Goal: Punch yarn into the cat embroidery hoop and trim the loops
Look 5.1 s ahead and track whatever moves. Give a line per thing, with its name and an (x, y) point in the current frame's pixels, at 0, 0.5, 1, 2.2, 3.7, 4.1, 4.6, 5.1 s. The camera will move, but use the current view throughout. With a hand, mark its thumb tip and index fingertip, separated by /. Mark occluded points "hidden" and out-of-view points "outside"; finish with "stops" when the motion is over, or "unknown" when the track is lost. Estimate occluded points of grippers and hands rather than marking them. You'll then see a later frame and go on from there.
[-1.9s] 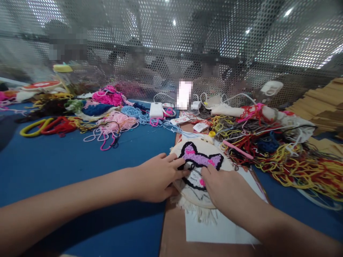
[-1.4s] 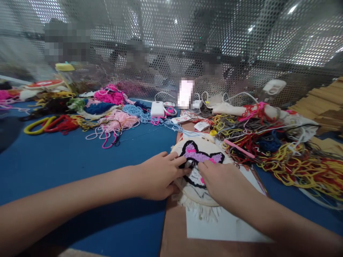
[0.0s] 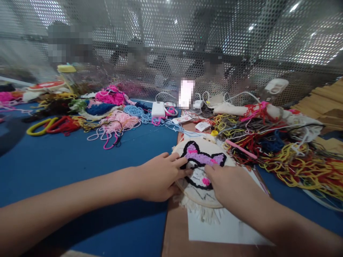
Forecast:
yellow-handled scissors: (200, 168) (203, 157) (205, 164) (204, 168) (209, 174) stops
left hand: (181, 188)/(194, 173) (173, 192)/(192, 180) (179, 174)/(188, 177) (191, 163)/(190, 163) (186, 161)/(186, 153) (192, 174)/(193, 166) (191, 162)/(190, 164) (187, 161)/(192, 167)
right hand: (218, 174)/(213, 176) (203, 159)/(204, 162) (199, 166)/(198, 166) (210, 177)/(197, 168) (203, 177)/(192, 164) (203, 179)/(192, 167) (204, 180)/(196, 167) (207, 177)/(199, 171)

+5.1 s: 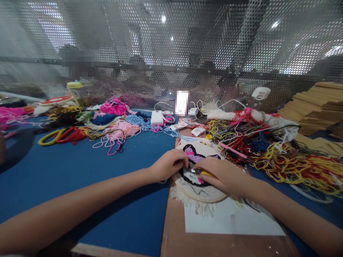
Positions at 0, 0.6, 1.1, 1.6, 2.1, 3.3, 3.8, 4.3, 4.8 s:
left hand: (183, 163)/(187, 168) (186, 169)/(196, 167) (191, 172)/(196, 165) (188, 163)/(193, 162) (190, 163)/(192, 160) (187, 168)/(197, 163) (186, 167)/(199, 165) stops

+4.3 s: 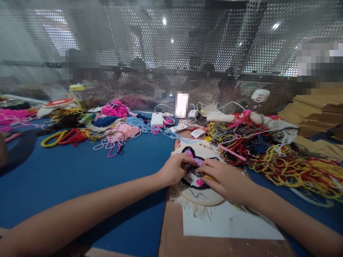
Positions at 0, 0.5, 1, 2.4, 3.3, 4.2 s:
yellow-handled scissors: (206, 176) (203, 172) (203, 165) (222, 172) (224, 168) (221, 166)
left hand: (184, 169)/(199, 167) (183, 170)/(199, 167) (182, 172)/(197, 166) (184, 170)/(188, 166) (187, 172)/(188, 166) unknown
right hand: (203, 177)/(196, 175) (203, 174)/(197, 174) (197, 167)/(202, 165) (194, 170)/(185, 167) (195, 167)/(187, 165) (199, 170)/(187, 167)

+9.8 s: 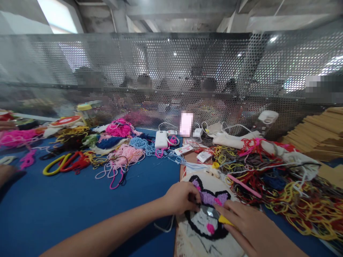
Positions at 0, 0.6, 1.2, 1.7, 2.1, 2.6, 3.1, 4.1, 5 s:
yellow-handled scissors: (222, 219) (220, 222) (221, 219) (221, 219) (221, 220) (221, 220) (221, 219) (222, 220) (224, 211)
right hand: (229, 224)/(215, 211) (229, 225)/(212, 210) (228, 223)/(214, 210) (228, 223)/(215, 211) (229, 222)/(216, 210) (227, 222)/(214, 210) (228, 222)/(214, 209) (228, 223)/(215, 211) (231, 217)/(215, 204)

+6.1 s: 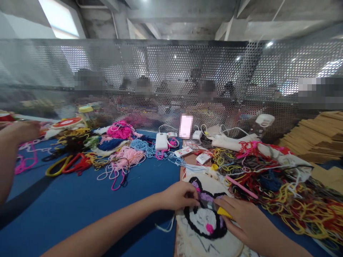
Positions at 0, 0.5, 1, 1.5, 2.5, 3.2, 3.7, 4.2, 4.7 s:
yellow-handled scissors: (221, 211) (221, 211) (221, 206) (210, 219) (209, 218) (210, 217) (211, 218) (208, 219) (210, 222)
left hand: (201, 207)/(197, 205) (197, 204)/(198, 205) (200, 201)/(198, 203) (201, 200)/(198, 202) (197, 203)/(194, 206) (189, 205)/(191, 211) (194, 207)/(196, 215) (201, 202)/(204, 206) (200, 206)/(204, 211)
right hand: (228, 215)/(214, 203) (227, 214)/(214, 203) (225, 218)/(206, 204) (222, 234)/(200, 216) (214, 229)/(201, 213) (219, 232)/(201, 213) (220, 232)/(202, 214) (220, 231)/(204, 218) (219, 232)/(206, 220)

